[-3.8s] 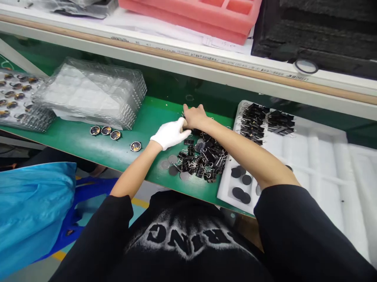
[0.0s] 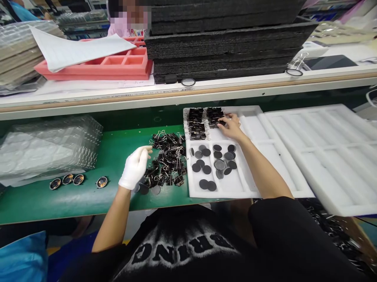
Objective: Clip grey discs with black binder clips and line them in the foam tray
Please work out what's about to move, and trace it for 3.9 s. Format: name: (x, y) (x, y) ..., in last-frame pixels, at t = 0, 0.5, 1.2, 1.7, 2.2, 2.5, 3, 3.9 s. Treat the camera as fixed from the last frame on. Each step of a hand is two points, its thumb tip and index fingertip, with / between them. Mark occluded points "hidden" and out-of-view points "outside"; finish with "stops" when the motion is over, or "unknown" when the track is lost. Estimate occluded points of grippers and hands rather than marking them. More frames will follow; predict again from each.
round watch case: (102, 183) (108, 177) (116, 170) (139, 163) (153, 152) (151, 154) (151, 146) (144, 161)
grey disc: hidden (218, 149) (151, 173) (144, 161) (157, 149) (155, 151) (156, 143) hidden
left hand: (145, 150)/(152, 148) (113, 174)/(112, 164) (124, 169)/(119, 164) (132, 154)/(140, 148) (144, 164)/(145, 163) (159, 171)/(154, 172) (143, 159)/(143, 163) (138, 152)/(138, 163)
right hand: (218, 124)/(217, 121) (217, 151)/(217, 146) (151, 172)/(151, 169) (143, 161)/(147, 157) (153, 150)/(156, 145) (152, 152)/(157, 146) (153, 144)/(154, 139) (152, 168)/(146, 169)

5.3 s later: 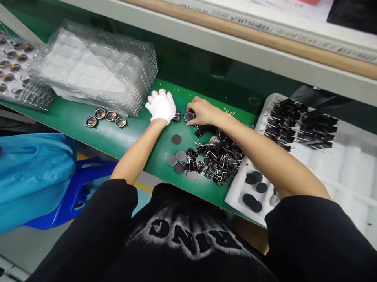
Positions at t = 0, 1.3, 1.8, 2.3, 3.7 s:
round watch case: (189, 118) (182, 118) (180, 115) (185, 114) (221, 134)
grey disc: (189, 117) (182, 116) (180, 114) (185, 113) (221, 133)
black binder clip: (177, 117) (176, 116) (173, 113) (178, 111) (214, 132)
black binder clip: hidden (194, 123) (191, 117) (193, 117) (228, 134)
left hand: (169, 93)/(165, 94) (178, 121)/(177, 111) (174, 118)/(175, 109) (180, 117)/(180, 107) (213, 115)/(201, 133)
right hand: (188, 124)/(187, 114) (195, 120)/(197, 123) (192, 85)/(196, 89) (195, 89)/(199, 90) (222, 138)/(222, 130)

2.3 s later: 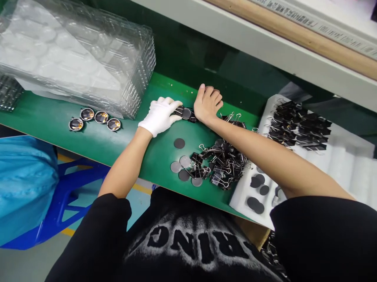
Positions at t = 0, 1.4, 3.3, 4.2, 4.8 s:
round watch case: (187, 114) (236, 143) (335, 160) stops
grey disc: (187, 114) (237, 142) (335, 160) stops
black binder clip: (180, 111) (231, 141) (329, 157) stops
black binder clip: (193, 117) (242, 142) (340, 162) stops
round watch case: (76, 124) (76, 124) hidden (189, 125) (243, 179)
grey disc: hidden hidden hidden (316, 190) (240, 176)
round watch case: (87, 114) (87, 114) (136, 130) (147, 128) (154, 126)
round watch case: (101, 117) (101, 117) (147, 130) (163, 130) (181, 131)
left hand: (182, 117)/(180, 106) (228, 122)/(211, 139) (153, 137)/(139, 125) (187, 135)/(188, 124) (235, 176)/(236, 166)
right hand: (197, 87)/(199, 88) (237, 147)/(234, 137) (291, 201)/(287, 189) (329, 183)/(313, 186) (247, 184)/(250, 175)

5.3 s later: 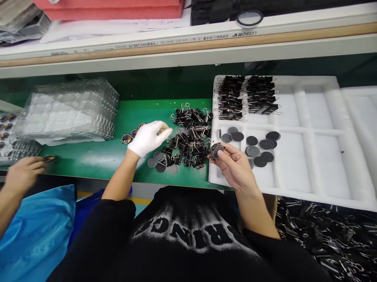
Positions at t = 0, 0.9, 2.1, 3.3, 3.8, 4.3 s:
round watch case: (217, 152) (189, 155) (198, 140) (187, 132) (161, 110) (160, 114)
grey disc: (217, 150) (191, 153) (200, 138) (189, 129) (163, 109) (162, 113)
black binder clip: hidden (182, 144) (191, 144) (156, 118) (152, 113) (154, 115)
left hand: (170, 131)/(167, 132) (178, 142)/(169, 152) (187, 152)/(180, 160) (150, 112)/(149, 121) (142, 88)/(140, 96) (140, 96)/(137, 99)
right hand: (216, 150)/(216, 145) (187, 156)/(186, 149) (196, 139)/(197, 136) (183, 129)/(185, 123) (166, 116)/(160, 108) (163, 118)/(160, 111)

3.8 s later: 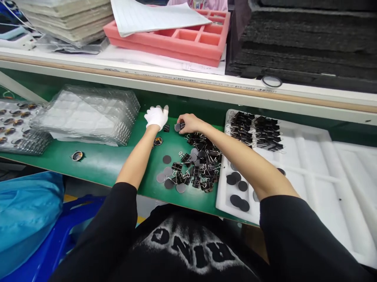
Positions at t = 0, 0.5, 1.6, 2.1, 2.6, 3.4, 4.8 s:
round watch case: (178, 128) (175, 130) (172, 129) (185, 129) (219, 149) (270, 151) (270, 151)
grey disc: (178, 127) (175, 130) (172, 129) (185, 128) (220, 148) (270, 151) (270, 151)
black binder clip: (166, 128) (167, 130) (167, 129) (178, 128) (212, 146) (263, 150) (263, 150)
black binder clip: hidden (180, 128) (176, 128) (192, 129) (228, 152) (277, 153) (277, 153)
left hand: (165, 106)/(160, 111) (160, 111)/(156, 113) (162, 111)/(158, 113) (174, 111)/(168, 130) (209, 132)/(209, 143) (175, 147)/(180, 146) (168, 147)/(168, 131)
right hand: (181, 134)/(177, 126) (177, 135)/(175, 128) (172, 134)/(170, 129) (180, 131)/(183, 135) (223, 156)/(225, 161) (281, 156)/(279, 152) (174, 144)/(164, 147)

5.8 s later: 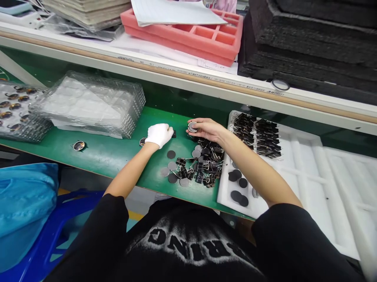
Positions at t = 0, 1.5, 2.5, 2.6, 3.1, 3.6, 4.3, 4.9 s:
round watch case: (193, 128) (181, 134) (179, 134) (178, 134) (165, 126) (165, 129) (170, 130) (170, 122)
grey disc: (193, 126) (181, 134) (178, 134) (178, 134) (165, 126) (166, 130) (171, 131) (171, 122)
black binder clip: (173, 133) (173, 135) (173, 133) (172, 134) (160, 125) (162, 129) (166, 130) (167, 124)
black binder clip: hidden hidden (177, 168) (177, 168) (174, 130) (174, 131) (177, 133) (176, 121)
left hand: (171, 127)/(167, 134) (172, 117)/(165, 116) (174, 135)/(170, 129) (173, 139)/(172, 129) (163, 129)/(160, 123) (163, 133)/(162, 128) (169, 136)/(167, 129) (165, 120)/(167, 123)
right hand: (189, 128)/(189, 122) (179, 139)/(178, 132) (177, 166)/(182, 163) (178, 164)/(182, 165) (179, 125)/(178, 131) (172, 108)/(175, 110) (172, 114)/(176, 114) (169, 110)/(169, 115)

